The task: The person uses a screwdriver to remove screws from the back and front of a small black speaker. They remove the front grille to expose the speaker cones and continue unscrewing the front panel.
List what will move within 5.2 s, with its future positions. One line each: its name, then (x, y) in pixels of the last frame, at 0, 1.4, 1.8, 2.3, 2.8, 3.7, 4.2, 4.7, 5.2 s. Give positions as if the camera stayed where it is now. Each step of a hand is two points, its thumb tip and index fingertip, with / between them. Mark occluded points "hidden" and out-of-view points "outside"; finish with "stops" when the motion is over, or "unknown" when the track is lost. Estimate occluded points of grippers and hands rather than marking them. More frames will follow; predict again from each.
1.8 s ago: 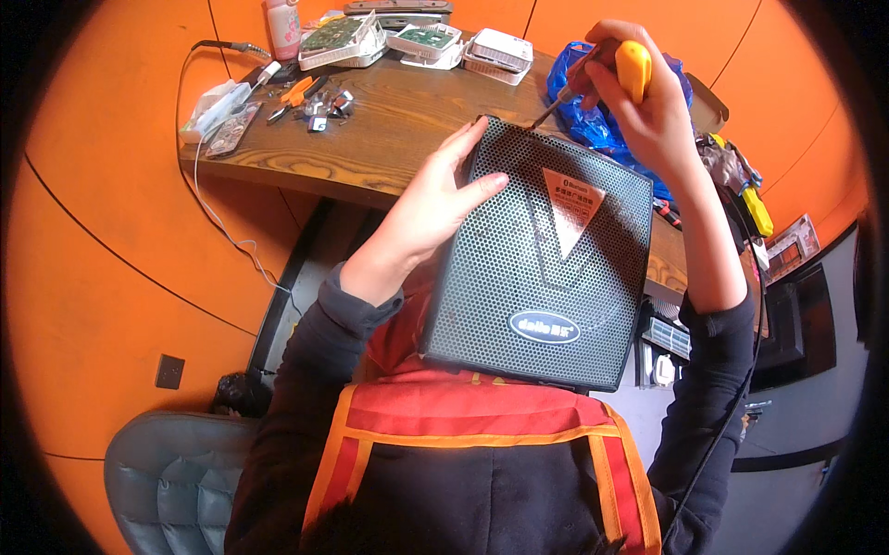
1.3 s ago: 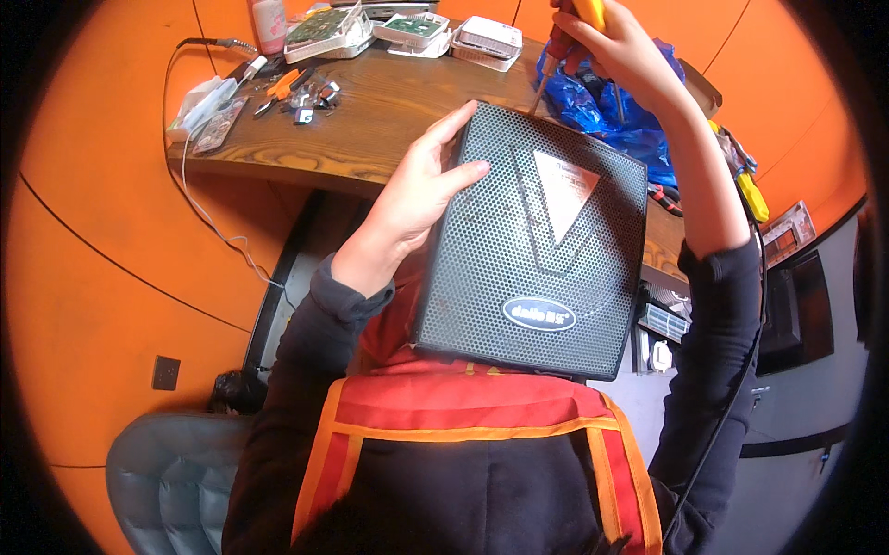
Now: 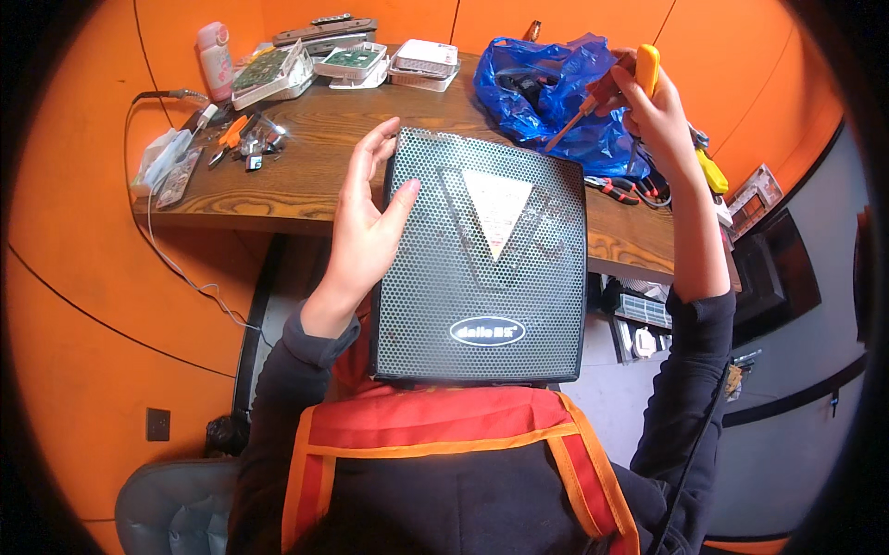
metal mesh speaker grille: (483, 257) (484, 262) (486, 254) (485, 248) (477, 246) (394, 109) (391, 102) (377, 87) outside
yellow-handled screwdriver: (645, 78) (627, 90) (644, 90) (678, 120) (707, 154) (709, 160) (562, 291) (429, 210) (651, 11)
red-handled screwdriver: (594, 97) (587, 102) (596, 108) (635, 123) (667, 156) (687, 146) (525, 253) (417, 181) outside
left hand: (417, 180)/(395, 123) (408, 144)/(404, 110) (393, 129)/(387, 96) (395, 162)/(388, 97) (430, 224)/(428, 156) (283, 107)/(306, 89) (293, 108)/(305, 92) (253, 95)/(297, 76) (359, 81)/(380, 57)
right hand: (614, 67)/(605, 55) (607, 74)/(597, 84) (622, 77)/(612, 68) (663, 100)/(648, 89) (695, 143)/(682, 127) (706, 134)/(687, 125) (504, 229)/(505, 210) (415, 163)/(415, 142) outside

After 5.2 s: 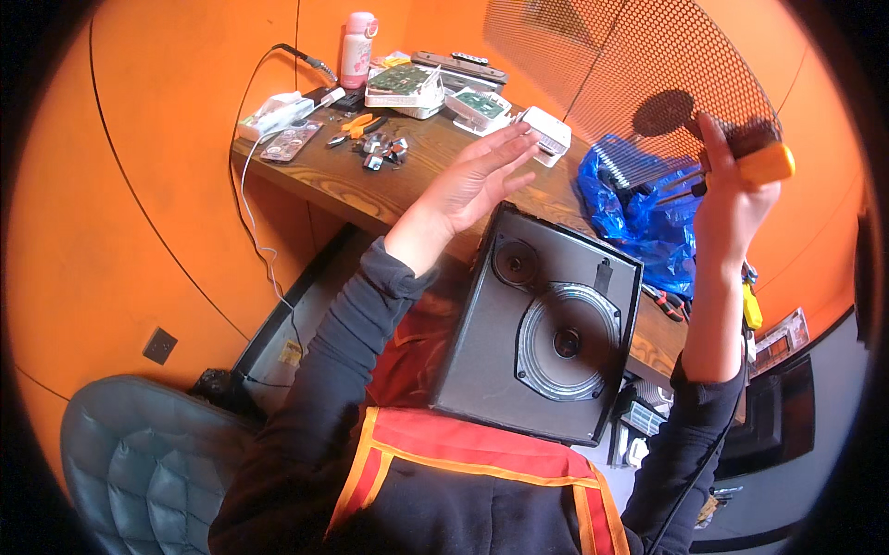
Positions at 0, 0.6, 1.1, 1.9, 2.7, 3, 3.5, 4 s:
black speaker cabinet: (536, 325) (536, 325) (536, 325) (508, 313) (510, 311) (511, 313) (510, 309) (527, 313)
metal mesh speaker grille: (632, 69) (533, 131) (545, 109) (540, 134) (540, 128) (539, 129) (536, 123) (535, 122)
yellow-handled screwdriver: (747, 169) (649, 173) (650, 159) (595, 138) (593, 157) (599, 145) (609, 124) (619, 102)
red-handled screwdriver: (736, 144) (626, 178) (623, 157) hidden hidden hidden hidden (603, 104)
left hand: (514, 142)/(528, 125) (487, 142)/(482, 112) (441, 100)/(456, 113) (468, 187)/(494, 180) (474, 188)/(498, 182) (473, 189)/(499, 185) (473, 190)/(501, 189) (492, 186)/(523, 196)
right hand: (702, 123)/(720, 121) (628, 138)/(632, 159) (629, 130)/(627, 133) (594, 150)/(587, 144) (579, 170)/(575, 161) (569, 162)/(571, 161) (585, 145)/(571, 142) (617, 71)/(609, 85)

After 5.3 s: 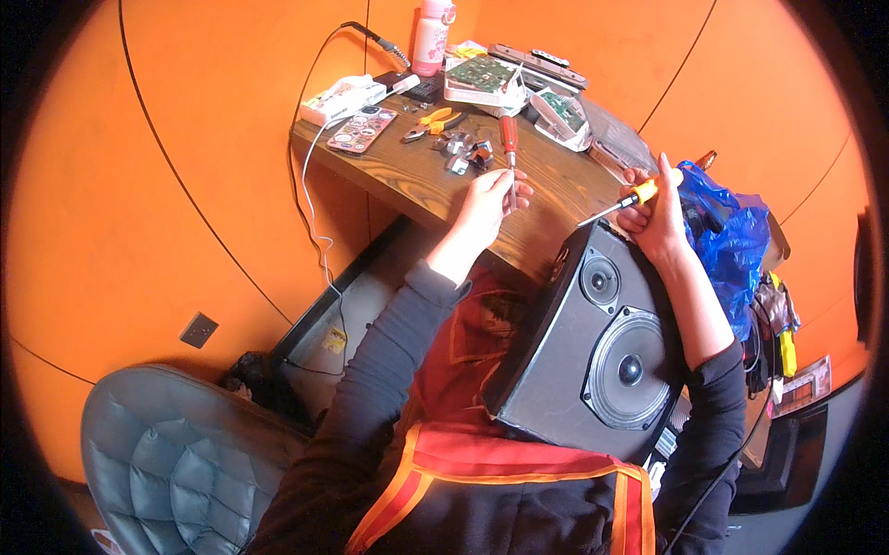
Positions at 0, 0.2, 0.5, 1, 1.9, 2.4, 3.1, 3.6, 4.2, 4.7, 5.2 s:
black speaker cabinet: (590, 347) (590, 347) (590, 347) (590, 347) (595, 346) (626, 377) (617, 373) (618, 374) (621, 374) stops
yellow-handled screwdriver: (640, 193) (643, 190) (642, 190) (640, 189) (774, 290) (752, 272) (728, 338) (715, 352) (710, 329) (706, 341) (711, 341)
red-handled screwdriver: (508, 142) (463, 97) (403, 112) (423, 110) (452, 122) stops
left hand: (507, 172)/(522, 177) (451, 133)/(461, 132) (385, 125)/(377, 124) (401, 113)/(398, 116) (541, 334)/(543, 273) (586, 368)/(594, 306) (571, 377)/(574, 312) (572, 373)/(577, 308) (570, 371)/(570, 306) (522, 516)/(584, 489) unknown
right hand: (663, 150)/(631, 178) (662, 151)/(630, 177) (664, 151)/(628, 175) (660, 151)/(622, 177) (779, 285)/(774, 260) (743, 277)/(793, 244) (702, 330)/(789, 324) (691, 337)/(769, 354) (692, 329)/(759, 306) (685, 342)/(756, 315) (704, 347)/(771, 329)

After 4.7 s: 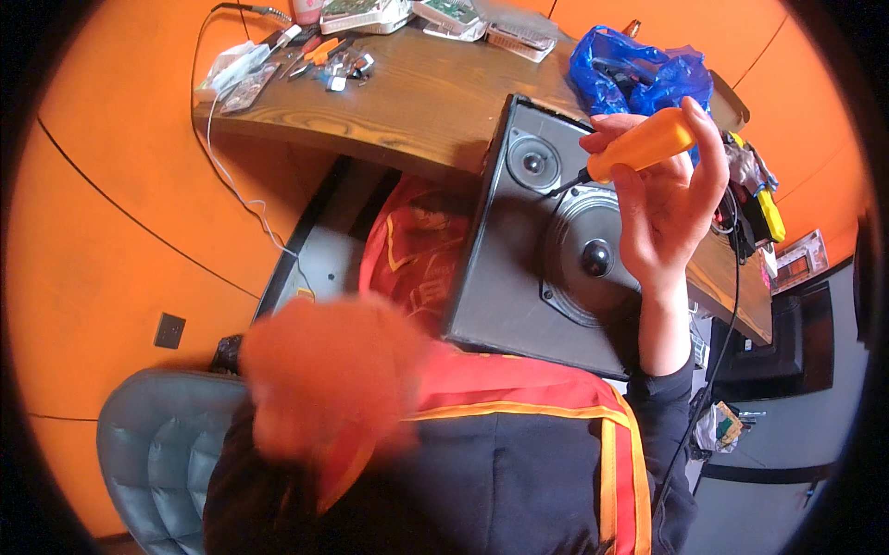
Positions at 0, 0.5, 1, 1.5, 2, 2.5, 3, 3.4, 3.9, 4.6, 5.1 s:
yellow-handled screwdriver: (625, 153) (634, 154) (635, 156) (638, 155) (637, 157) (648, 166) (642, 161) (638, 156) (649, 157) (639, 154) (633, 147)
right hand: (603, 168)/(677, 97) (633, 169)/(711, 114) (637, 165)/(719, 108) (642, 164)/(724, 111) (637, 166)/(740, 94) (636, 160)/(729, 116) (631, 169)/(715, 103) (606, 162)/(706, 113) (634, 152)/(707, 118) (633, 155)/(708, 93) (624, 161)/(704, 89)

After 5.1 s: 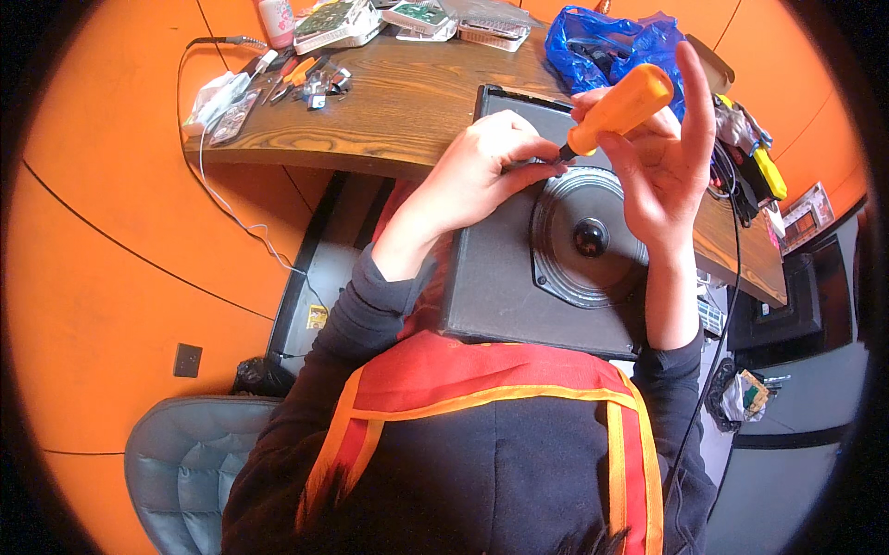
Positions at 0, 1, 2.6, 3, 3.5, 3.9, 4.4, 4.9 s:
yellow-handled screwdriver: (606, 119) (612, 117) (616, 121) (598, 110) (608, 130) (657, 118) (724, 126) (706, 137)
left hand: (550, 177)/(557, 160) (545, 172)/(554, 158) (538, 176)/(550, 157) (541, 178)/(544, 162) (548, 186)/(548, 164) (541, 186)/(546, 166) (534, 192)/(548, 176) (530, 192)/(535, 180)
right hand: (599, 135)/(668, 46) (613, 131)/(680, 56) (588, 134)/(677, 51) (594, 135)/(690, 62) (580, 154)/(673, 69) (634, 125)/(748, 88) (728, 126)/(791, 116) (697, 137)/(772, 122)

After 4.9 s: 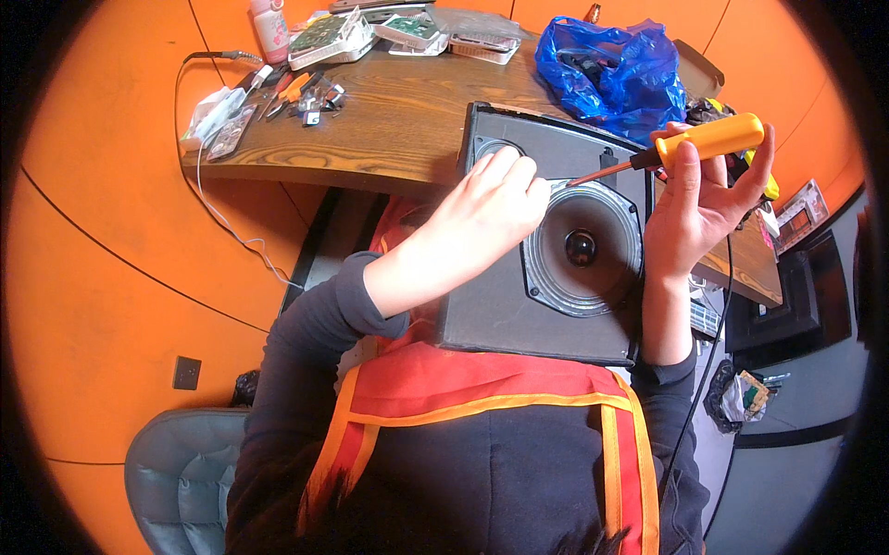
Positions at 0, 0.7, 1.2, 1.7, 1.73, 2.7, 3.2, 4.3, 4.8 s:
yellow-handled screwdriver: (690, 144) (672, 154) (694, 160) (661, 157) (661, 157) (604, 145) (611, 141) (611, 148) (624, 137)
left hand: (519, 206)/(524, 194) (527, 193)/(521, 186) (483, 117)/(473, 143) (404, 179)/(407, 185) (405, 183)/(408, 189) (403, 196)/(404, 210) (405, 206)/(404, 220) (399, 208)/(397, 223) (400, 210)/(398, 225)
right hand: (682, 145)/(757, 124) (657, 155)/(747, 142) (680, 157)/(764, 161) (639, 163)/(734, 141) (639, 163)/(733, 140) (600, 147)/(647, 108) (616, 146)/(664, 87) (638, 157)/(628, 139) (636, 146)/(631, 119)

